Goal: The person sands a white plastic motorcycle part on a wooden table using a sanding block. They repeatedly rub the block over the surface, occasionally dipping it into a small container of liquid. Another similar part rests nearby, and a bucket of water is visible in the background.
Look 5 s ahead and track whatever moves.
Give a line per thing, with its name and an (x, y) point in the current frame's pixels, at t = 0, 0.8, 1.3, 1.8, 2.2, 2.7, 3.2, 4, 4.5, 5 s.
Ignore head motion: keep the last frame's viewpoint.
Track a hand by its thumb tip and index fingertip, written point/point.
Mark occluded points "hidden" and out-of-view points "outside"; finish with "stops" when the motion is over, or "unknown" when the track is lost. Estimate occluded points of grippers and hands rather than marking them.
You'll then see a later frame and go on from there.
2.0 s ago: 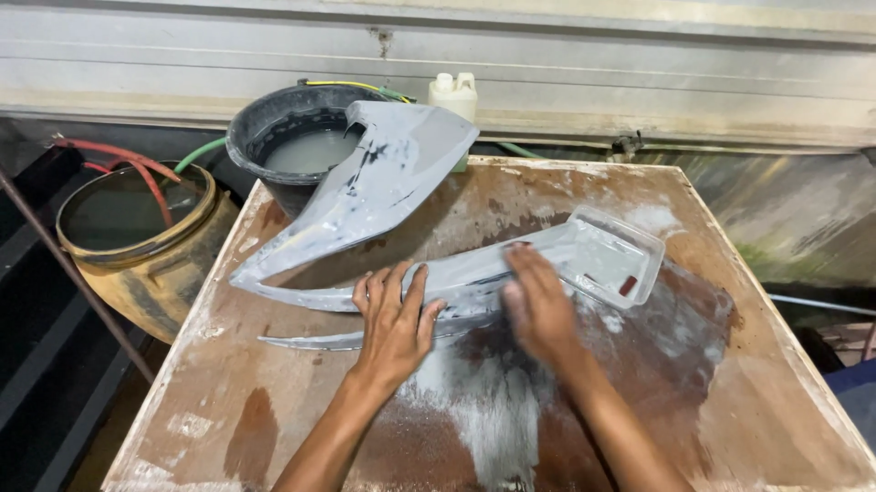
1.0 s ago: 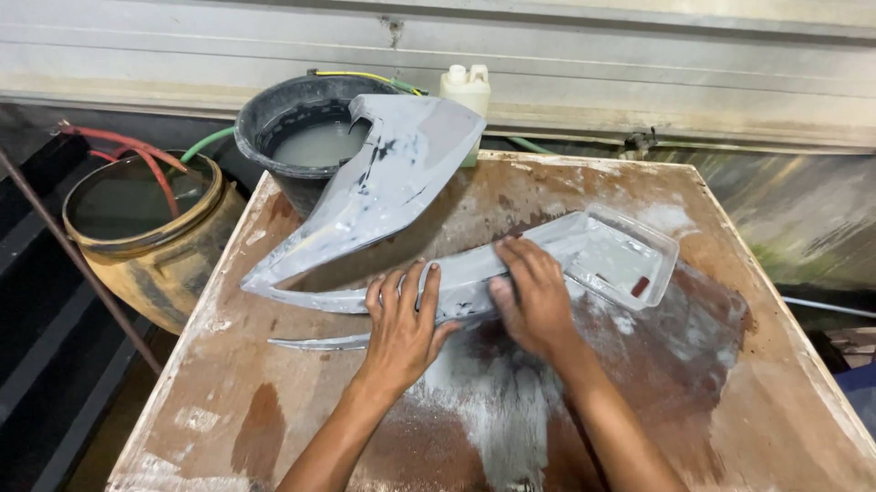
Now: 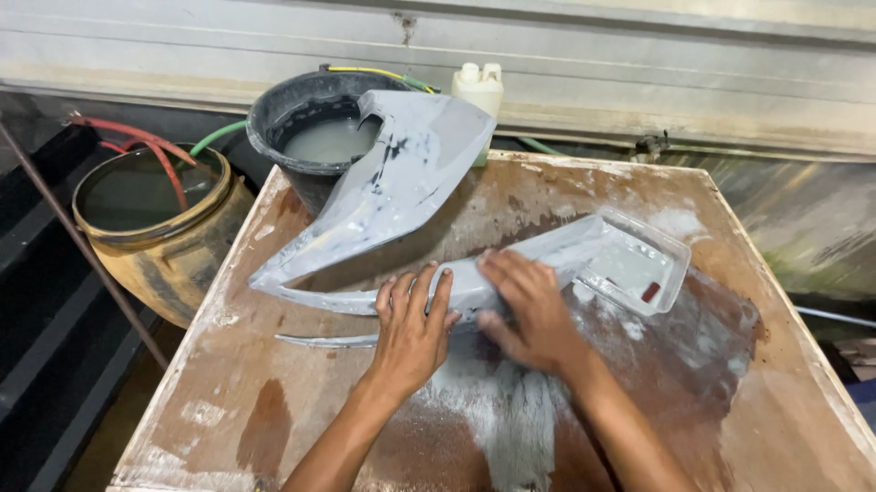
small reddish-brown sanding block: (490, 256) (472, 261) (481, 250) (484, 253) (489, 253) (472, 271) (501, 252) (469, 270) (494, 250) (473, 273)
right hand: (477, 315)/(474, 263) (462, 326)/(459, 271) (461, 311)/(462, 263) (480, 295)/(477, 260) (485, 301)/(477, 261) (464, 346)/(459, 286) (490, 308)/(489, 261) (456, 353)/(452, 289) (496, 292)/(487, 253) (459, 357)/(457, 291)

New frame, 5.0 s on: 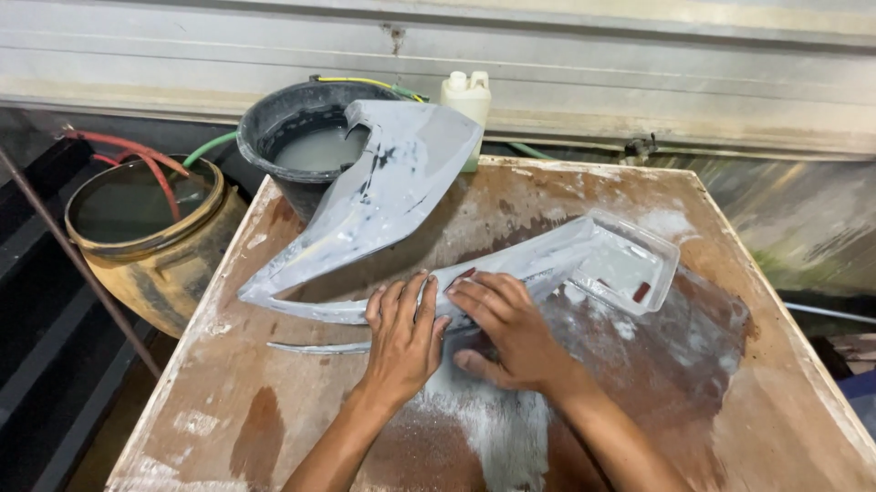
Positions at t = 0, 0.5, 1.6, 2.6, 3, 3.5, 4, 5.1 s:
small reddish-brown sanding block: (463, 276) (483, 263) (485, 264) (457, 275) (459, 270) (477, 258) (491, 250) (462, 271)
right hand: (451, 361)/(447, 295) (490, 284)/(477, 273) (491, 290)/(476, 278) (449, 354)/(443, 292) (457, 331)/(445, 280) (473, 298)/(468, 264) (478, 294)/(481, 254) (461, 346)/(450, 290)

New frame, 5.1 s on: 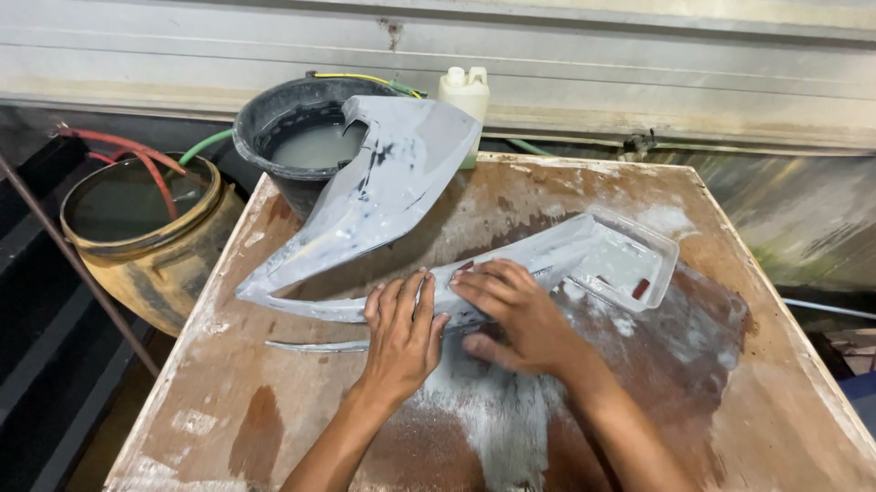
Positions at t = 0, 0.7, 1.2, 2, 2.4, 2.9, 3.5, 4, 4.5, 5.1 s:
small reddish-brown sanding block: (463, 269) (462, 273) (492, 259) (495, 252) (496, 256) (479, 272) (496, 256) (484, 259) (459, 277) (490, 258)
right hand: (461, 344)/(451, 288) (459, 361)/(446, 292) (486, 315)/(481, 268) (493, 298)/(489, 258) (494, 306)/(488, 264) (463, 343)/(465, 289) (495, 302)/(491, 263) (470, 314)/(471, 266) (454, 353)/(443, 288) (490, 301)/(481, 264)

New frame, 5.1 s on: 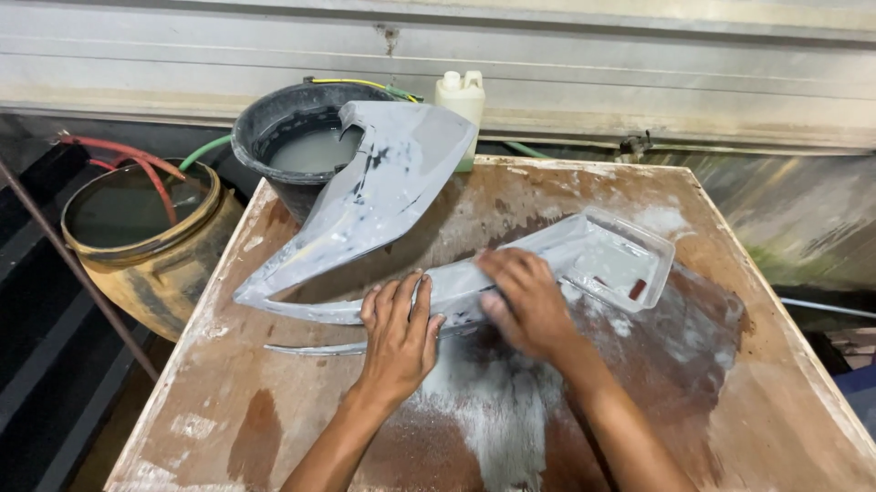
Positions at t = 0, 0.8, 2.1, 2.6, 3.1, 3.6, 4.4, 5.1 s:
grey-white plastic motorcycle fairing: (454, 286) (455, 286) (446, 288) (460, 289) (465, 289) (466, 291) (462, 290) (489, 310)
small reddish-brown sanding block: (485, 256) (481, 254) (471, 272) (500, 282) (508, 268) (582, 284) (573, 310) (648, 323)
left hand: (442, 314)/(428, 280) (441, 315)/(429, 281) (443, 329)/(433, 268) (456, 330)/(431, 255) (450, 310)/(426, 262) (433, 286)/(418, 259) (367, 240)/(374, 196) (422, 251)/(436, 216)
right hand: (485, 299)/(476, 262) (483, 293)/(477, 258) (464, 324)/(455, 288) (514, 302)/(493, 283) (502, 293)/(505, 262) (557, 270)/(580, 275) (559, 279)/(578, 286) (610, 313)/(647, 312)

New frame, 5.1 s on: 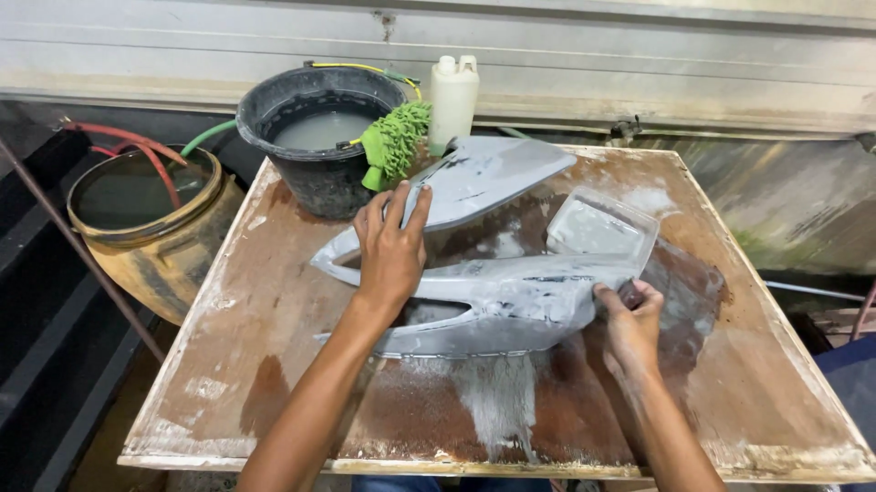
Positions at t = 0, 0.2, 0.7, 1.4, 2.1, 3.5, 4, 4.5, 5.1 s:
grey-white plastic motorcycle fairing: (479, 282) (472, 274) (468, 264) (473, 262) (462, 256) (479, 278) (481, 277) (471, 268) (464, 262)
small reddish-brown sanding block: (628, 294) (611, 286) (578, 279) (600, 239) (496, 259) (488, 252) (464, 248) (446, 248) (419, 246)
left hand: (416, 225)/(429, 190) (416, 222)/(428, 187) (419, 219)/(420, 185) (471, 316)/(462, 245) (470, 304)/(440, 237) (480, 302)/(479, 257) (482, 300)/(473, 254) (471, 305)/(459, 254) (456, 301)/(425, 256)
right hand: (593, 285)/(628, 284) (573, 285)/(614, 271) (567, 286)/(569, 265) (590, 246)/(591, 239) (505, 263)/(493, 256) (489, 276)/(500, 227) (495, 274)/(494, 239) (493, 302)/(502, 237) (487, 304)/(508, 235)

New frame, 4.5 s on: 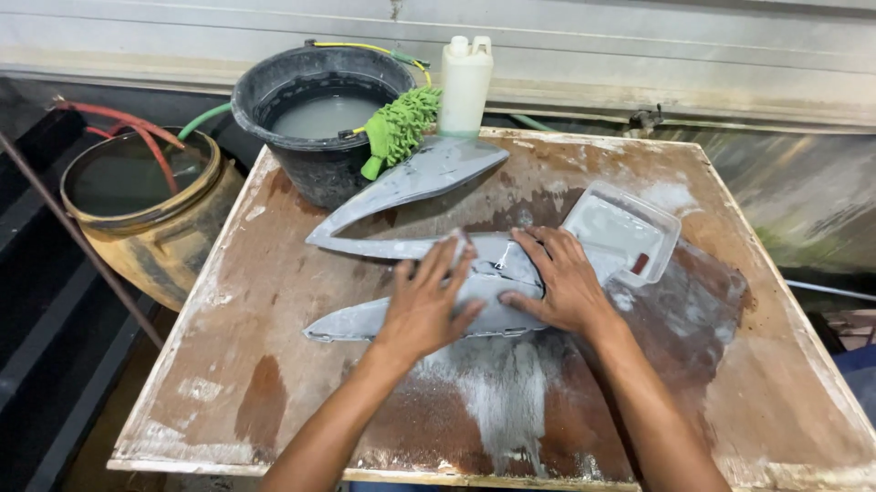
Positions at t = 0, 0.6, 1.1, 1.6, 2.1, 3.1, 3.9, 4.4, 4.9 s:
small reddish-brown sanding block: (457, 242) (428, 239) (456, 241) (468, 242) (470, 237) (455, 244) (465, 248) (468, 252) (450, 244)
left hand: (482, 302)/(471, 248) (467, 298)/(435, 249) (496, 303)/(472, 245) (514, 306)/(482, 251) (504, 295)/(482, 246) (442, 279)/(457, 258) (501, 295)/(485, 258) (490, 289)/(486, 257) (468, 278)/(467, 250)
right hand: (505, 299)/(516, 231) (498, 301)/(523, 229) (502, 300)/(526, 232) (491, 296)/(507, 229) stops

